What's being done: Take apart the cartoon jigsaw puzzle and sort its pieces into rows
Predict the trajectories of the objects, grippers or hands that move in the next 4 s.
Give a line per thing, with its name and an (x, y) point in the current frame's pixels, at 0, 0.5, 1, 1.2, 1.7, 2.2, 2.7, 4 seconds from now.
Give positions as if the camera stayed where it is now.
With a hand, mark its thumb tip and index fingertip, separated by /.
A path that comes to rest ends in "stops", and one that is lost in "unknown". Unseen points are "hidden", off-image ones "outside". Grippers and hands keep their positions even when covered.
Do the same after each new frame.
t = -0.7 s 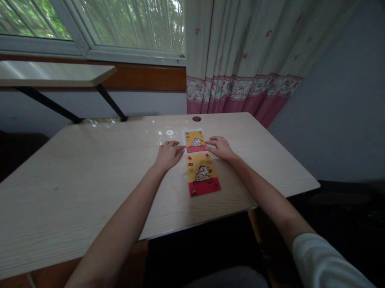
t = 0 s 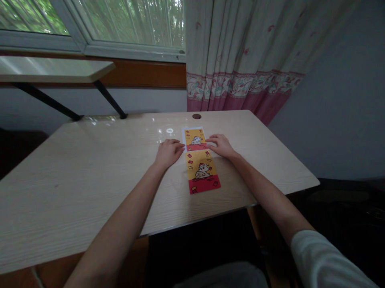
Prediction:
yellow and red cartoon jigsaw puzzle: (202, 171) (202, 171) (202, 171) (200, 169) (214, 169) (231, 167) (254, 156) (264, 154)
white-bordered cartoon picture card: (194, 138) (194, 138) (194, 138) (191, 139) (190, 138) (193, 138) (193, 138) (240, 128)
left hand: (183, 149)/(184, 146) (183, 149)/(184, 147) (183, 148)/(184, 147) (182, 147)/(182, 146) (181, 149)/(183, 148) (183, 150)/(184, 148) (186, 151)/(188, 149) (191, 155)/(194, 151)
right hand: (206, 146)/(206, 141) (207, 145)/(206, 141) (204, 151)/(202, 145) (195, 175)/(191, 162) (210, 182)/(205, 166) (229, 173)/(226, 161) (255, 160)/(250, 152) (246, 133)/(248, 135)

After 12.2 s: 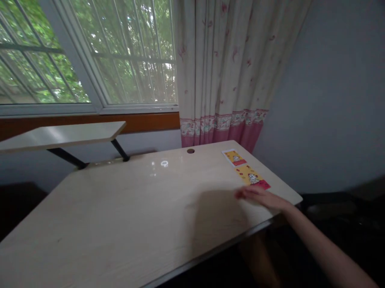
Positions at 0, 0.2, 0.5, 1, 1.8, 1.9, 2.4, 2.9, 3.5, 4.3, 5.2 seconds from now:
yellow and red cartoon jigsaw puzzle: (252, 177) (250, 182) (236, 188) (195, 206) (190, 200) (189, 200) (188, 203) (177, 202) (178, 205) (179, 206) (180, 189)
white-bordered cartoon picture card: (234, 158) (232, 159) (218, 163) (171, 179) (132, 195) (132, 196) (128, 199) stops
right hand: (242, 197)/(238, 199) (235, 170)/(234, 167) (223, 174)/(221, 168) (180, 191)/(179, 181) (190, 188)/(189, 181) (189, 188)/(189, 181) (190, 184)/(188, 182) (186, 182)/(185, 181) (183, 183)/(184, 183) (186, 182)/(185, 184) (181, 186)/(181, 182)

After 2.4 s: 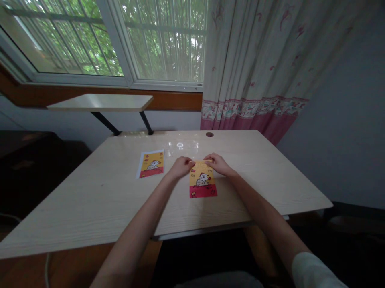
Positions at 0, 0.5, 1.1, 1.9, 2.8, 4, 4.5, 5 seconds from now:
yellow and red cartoon jigsaw puzzle: (202, 178) (193, 175) (193, 178) (194, 179) (197, 165) (199, 168) stops
left hand: (194, 163)/(193, 166) (192, 158)/(189, 158) (197, 163)/(196, 162) (196, 163)/(197, 163) (185, 152)/(185, 153) unknown
right hand: (205, 162)/(204, 160) (202, 160)/(201, 159) (200, 161)/(199, 161) (202, 160)/(200, 162) (198, 163)/(197, 160) (198, 163)/(194, 156) (204, 158)/(199, 157) (201, 159)/(199, 154)

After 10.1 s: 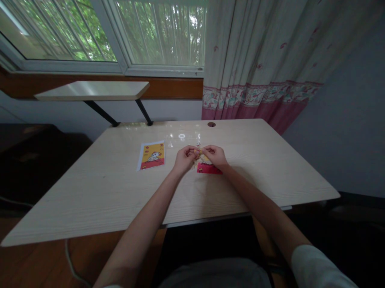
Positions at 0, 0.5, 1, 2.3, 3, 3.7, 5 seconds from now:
yellow and red cartoon jigsaw puzzle: (205, 162) (205, 163) (205, 164) (207, 162) (204, 155) (205, 154) (201, 155)
left hand: (200, 153)/(198, 151) (199, 154)/(199, 152) (199, 154)/(199, 152) (195, 161)/(196, 156) (197, 154)/(198, 153) (199, 155)/(198, 153) (198, 150)/(198, 151)
right hand: (201, 150)/(201, 151) (199, 155)/(202, 150) (202, 153)/(203, 154) (212, 175)/(212, 163) (202, 154)/(203, 152) (204, 152)/(206, 148) (202, 150)/(203, 152)

